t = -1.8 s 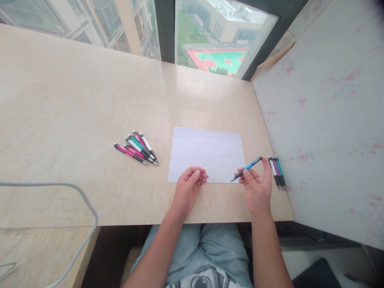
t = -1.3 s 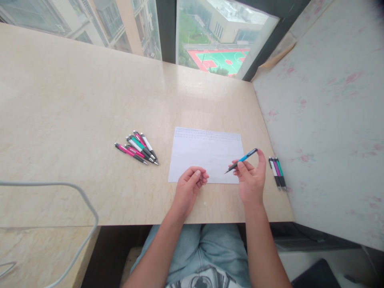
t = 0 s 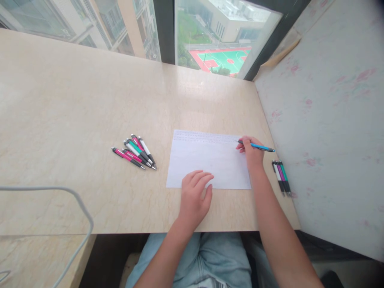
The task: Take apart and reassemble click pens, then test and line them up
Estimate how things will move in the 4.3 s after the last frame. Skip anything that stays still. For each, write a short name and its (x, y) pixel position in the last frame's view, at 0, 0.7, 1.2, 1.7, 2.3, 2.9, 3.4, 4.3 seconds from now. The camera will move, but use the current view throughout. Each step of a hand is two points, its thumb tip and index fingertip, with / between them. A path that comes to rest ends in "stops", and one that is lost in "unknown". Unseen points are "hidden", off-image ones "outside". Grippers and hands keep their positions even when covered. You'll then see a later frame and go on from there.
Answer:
blue click pen: (257, 146) (255, 145) (254, 145) (253, 145) (265, 147) (265, 165) (232, 169) (230, 169)
left hand: (209, 188)/(215, 180) (213, 188)/(217, 178) (213, 188)/(217, 178) (214, 187)/(216, 178) (214, 187)/(215, 178) (211, 186)/(214, 179) (207, 186)/(214, 181) (217, 195)/(223, 189)
right hand: (244, 137)/(240, 142) (241, 139)/(240, 146) (241, 139)/(241, 146) (242, 139)/(241, 145) (250, 138)/(248, 144) (259, 153)/(250, 155) (231, 163)/(230, 152) (229, 167)/(239, 153)

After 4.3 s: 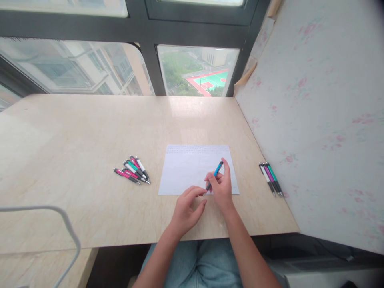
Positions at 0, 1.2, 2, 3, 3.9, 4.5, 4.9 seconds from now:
blue click pen: (214, 175) (213, 177) (206, 180) (258, 183) (264, 179) (264, 182) (264, 182)
left hand: (203, 201)/(208, 194) (204, 198)/(207, 198) (203, 197)/(205, 195) (198, 193)/(202, 192) (198, 193)/(202, 191) (183, 191)/(188, 188) (129, 187)/(130, 181)
right hand: (210, 173)/(222, 160) (209, 179)/(221, 163) (206, 184)/(205, 181) (261, 190)/(261, 188) (268, 184)/(267, 181) (210, 197)/(207, 195) (208, 197)/(206, 196)

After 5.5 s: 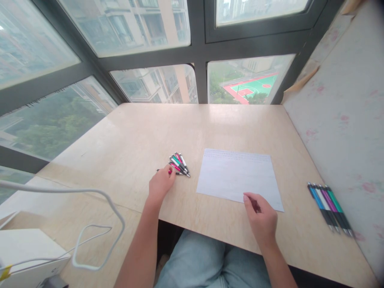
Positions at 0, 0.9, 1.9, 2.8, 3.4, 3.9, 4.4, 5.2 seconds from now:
pink click pen: (170, 171) (215, 186) (222, 192) (219, 187) stops
black rubber pen grip: hidden (225, 197) (235, 196) (232, 191) stops
left hand: (174, 172)/(173, 173) (220, 192)/(214, 194) (229, 194)/(229, 193) (226, 190)/(225, 189) stops
right hand: (247, 198)/(245, 197) (247, 201)/(240, 196) (242, 194)/(240, 207) (239, 195)/(237, 198) (241, 193)/(239, 203) (241, 193)/(239, 203) (242, 191)/(240, 204) (240, 196)/(236, 202)

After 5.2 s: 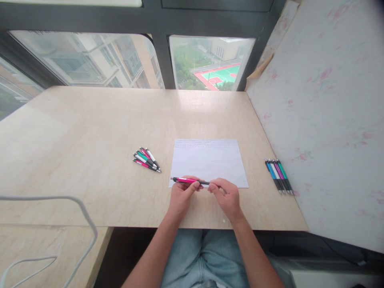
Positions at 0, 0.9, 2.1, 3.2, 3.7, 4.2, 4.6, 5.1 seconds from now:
small silver pen tip: hidden hidden (211, 180) (214, 176) (215, 179) (220, 175) (231, 172) (207, 154)
black rubber pen grip: (204, 182) (204, 181) (201, 180) (198, 176) (203, 179) (202, 177) stops
left hand: (199, 184)/(198, 181) (199, 182)/(198, 179) (195, 180)/(194, 177) (192, 176)/(192, 173) (198, 179)/(198, 176) (195, 178)/(195, 175) stops
right hand: (211, 185)/(209, 191) (212, 183)/(210, 178) (214, 182)/(212, 181) (215, 179)/(215, 178) (218, 181)/(216, 180) (222, 178)/(222, 176) (233, 175)/(233, 175) (206, 154)/(207, 155)

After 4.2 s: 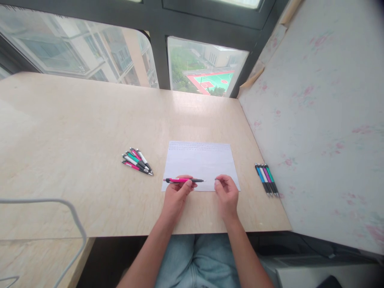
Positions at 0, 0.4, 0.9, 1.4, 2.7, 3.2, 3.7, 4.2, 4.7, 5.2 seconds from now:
pink click pen: (183, 181) (183, 180) (184, 180) (184, 180) (188, 185) (191, 183) (190, 183) (187, 180) stops
small silver pen tip: (216, 179) (225, 175) (202, 157) (197, 157) stops
black rubber pen grip: (197, 181) (196, 179) (197, 180) (197, 181) (202, 185) (204, 185) (203, 185) (211, 183) (213, 173) (206, 165)
left hand: (191, 182)/(191, 178) (190, 180)/(190, 178) (189, 180)/(190, 178) (191, 181)/(191, 179) (197, 187)/(197, 183) (192, 184)/(194, 182) (193, 184)/(194, 182) (187, 179)/(189, 178) stops
right hand: (217, 182)/(217, 180) (227, 179)/(227, 178) (201, 157)/(202, 159) (207, 162)/(206, 159) (208, 186)/(205, 184) (210, 188)/(208, 188) (208, 186)/(206, 183) (213, 187)/(212, 183) (213, 175)/(213, 172) (209, 169)/(208, 164)

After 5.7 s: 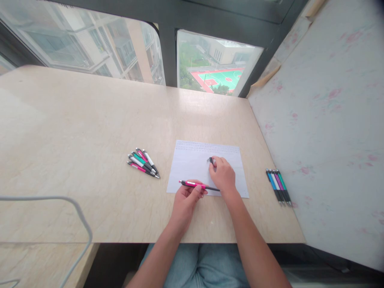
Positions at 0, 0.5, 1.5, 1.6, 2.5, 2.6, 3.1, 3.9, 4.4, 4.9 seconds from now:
left hand: (201, 185)/(201, 184) (198, 185)/(199, 183) (193, 184)/(193, 183) (193, 183)/(194, 183) (196, 185)/(197, 184) (197, 184)/(197, 184) (201, 188)/(202, 187) stops
right hand: (213, 164)/(211, 159) (213, 168)/(213, 160) (208, 167)/(206, 161) (207, 167)/(206, 160) (214, 170)/(214, 167) (220, 172)/(214, 175) (214, 193)/(212, 191) (215, 194)/(214, 187) (217, 195)/(216, 190) (219, 193)/(216, 193)

